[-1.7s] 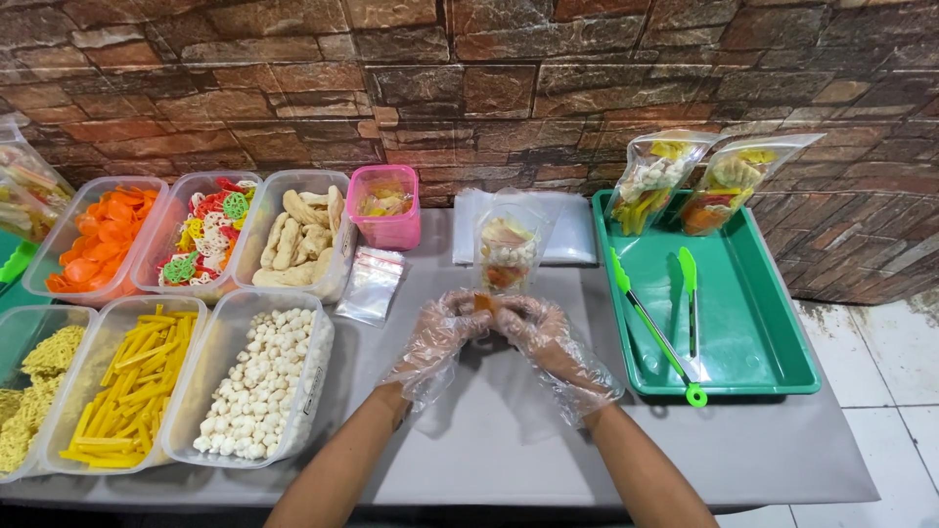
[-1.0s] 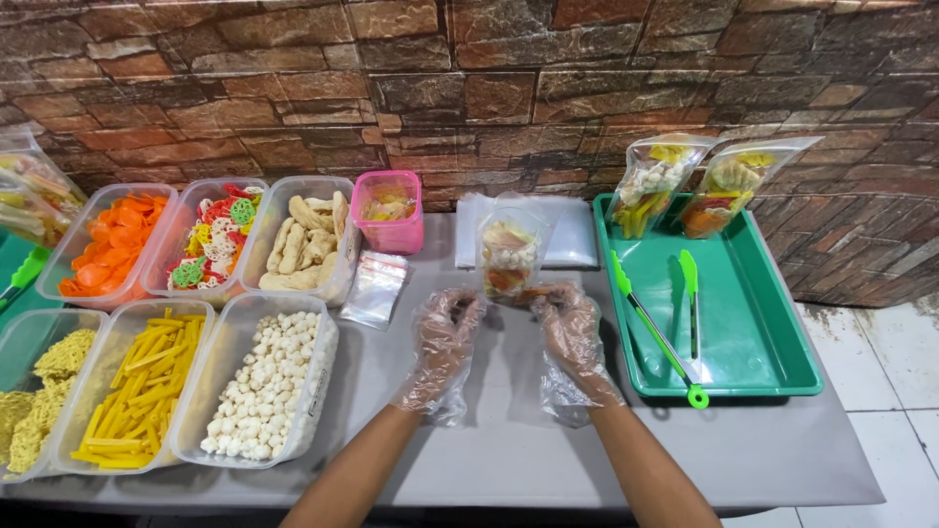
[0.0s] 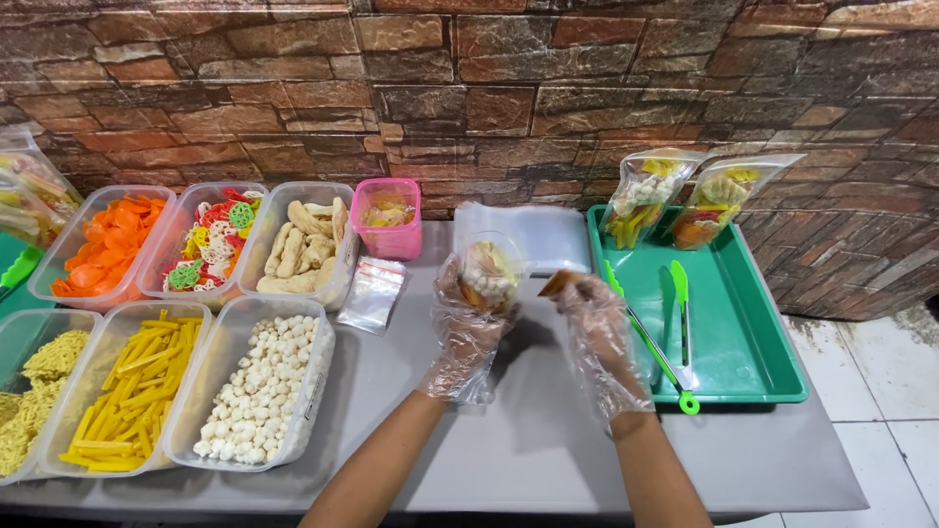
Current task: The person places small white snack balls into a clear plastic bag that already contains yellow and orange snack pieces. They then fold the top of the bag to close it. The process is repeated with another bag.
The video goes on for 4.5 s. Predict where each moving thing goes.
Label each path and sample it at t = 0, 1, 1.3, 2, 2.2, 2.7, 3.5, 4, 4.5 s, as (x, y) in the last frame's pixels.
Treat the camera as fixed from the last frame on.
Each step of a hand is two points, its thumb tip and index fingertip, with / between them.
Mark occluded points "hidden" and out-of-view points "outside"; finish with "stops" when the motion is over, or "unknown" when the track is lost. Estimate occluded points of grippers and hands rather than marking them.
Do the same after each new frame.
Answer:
small orange-red seasoning sachet: (556, 283) hidden hidden hidden hidden hidden hidden hidden (494, 259)
left hand: (522, 308)/(453, 256) (521, 306)/(462, 266) (520, 306)/(462, 266) (524, 311)/(465, 268) (518, 305)/(463, 268) (516, 307)/(476, 272) (521, 302)/(474, 270) (525, 301)/(470, 273) (487, 275)/(489, 267)
right hand: (561, 281)/(551, 283) (534, 260)/(538, 255) (517, 260)/(522, 246) (525, 242)/(524, 239) (510, 248)/(535, 266) (526, 263)/(531, 249) (518, 247)/(536, 243) (507, 270)/(539, 266) (521, 236)/(537, 243)

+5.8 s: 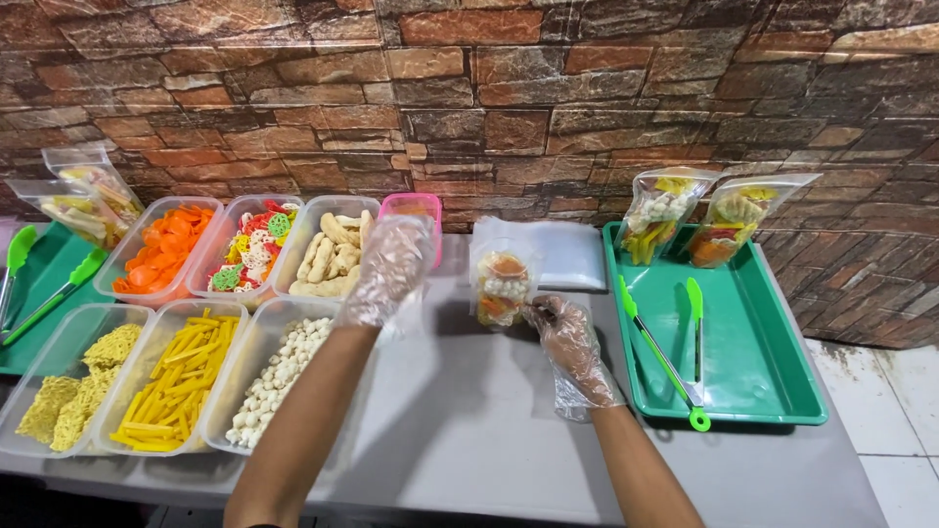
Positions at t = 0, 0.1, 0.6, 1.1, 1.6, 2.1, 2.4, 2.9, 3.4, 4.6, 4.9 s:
small yellow oil sachet: hidden hidden hidden (405, 204) (477, 368) (486, 366) (484, 376) (493, 380) (481, 374) (501, 260) (494, 279)
left hand: (387, 212)/(392, 229) (395, 207)/(394, 218) (401, 212)/(399, 215) (414, 207)/(414, 208) (469, 362)/(475, 355) (489, 358)/(484, 347) (506, 363)/(494, 361) (501, 363)/(505, 353) (470, 347)/(482, 353) (459, 338)/(457, 339) (460, 338)/(459, 338)
right hand: (529, 309)/(528, 301) (528, 309)/(528, 301) (526, 314)/(527, 306) (531, 319)/(534, 306) (464, 372)/(480, 344) (461, 381)/(468, 365) (475, 362)/(487, 355) (483, 364)/(487, 355) (493, 379)/(490, 370) (517, 258)/(512, 258) (517, 273)/(503, 263)

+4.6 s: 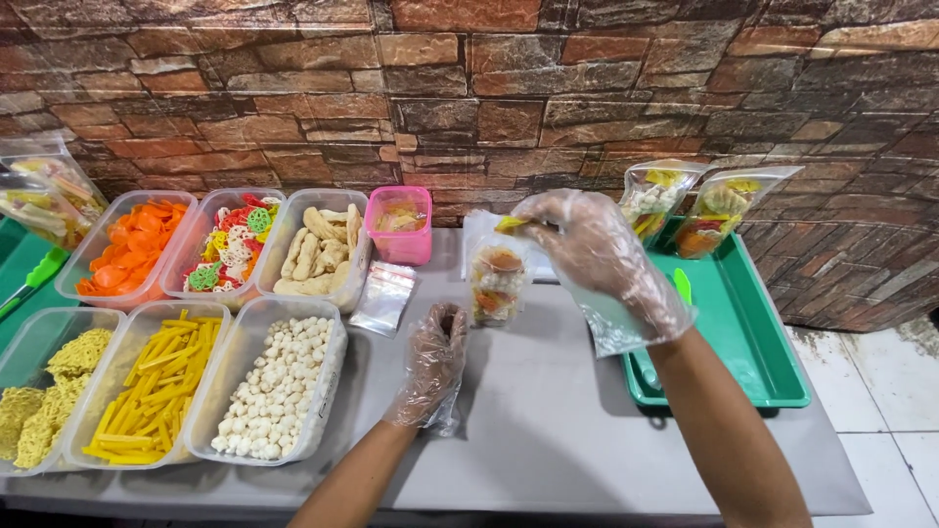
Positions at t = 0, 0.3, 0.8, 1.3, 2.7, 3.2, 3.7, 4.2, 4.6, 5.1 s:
clear stand-up pouch of mixed snacks: (497, 279) (497, 279) (497, 279) (496, 288) (497, 295) stops
small yellow oil sachet: (511, 224) (499, 247) (489, 260) hidden hidden hidden hidden hidden hidden hidden
left hand: (461, 311)/(458, 313) (462, 311)/(461, 311) (472, 301)/(452, 280) (488, 268)/(482, 230) (520, 295)/(518, 250) (517, 291)/(513, 262) (502, 289)/(506, 256) (506, 281)/(499, 258) (505, 279)/(504, 263) (516, 271)/(507, 263)
right hand: (527, 222)/(521, 223) (523, 241)/(507, 232) (503, 239)/(510, 247) (504, 243)/(513, 245) (518, 269)/(510, 267) (523, 268)/(516, 261) (514, 275)/(518, 256) (518, 270)/(518, 261) stops

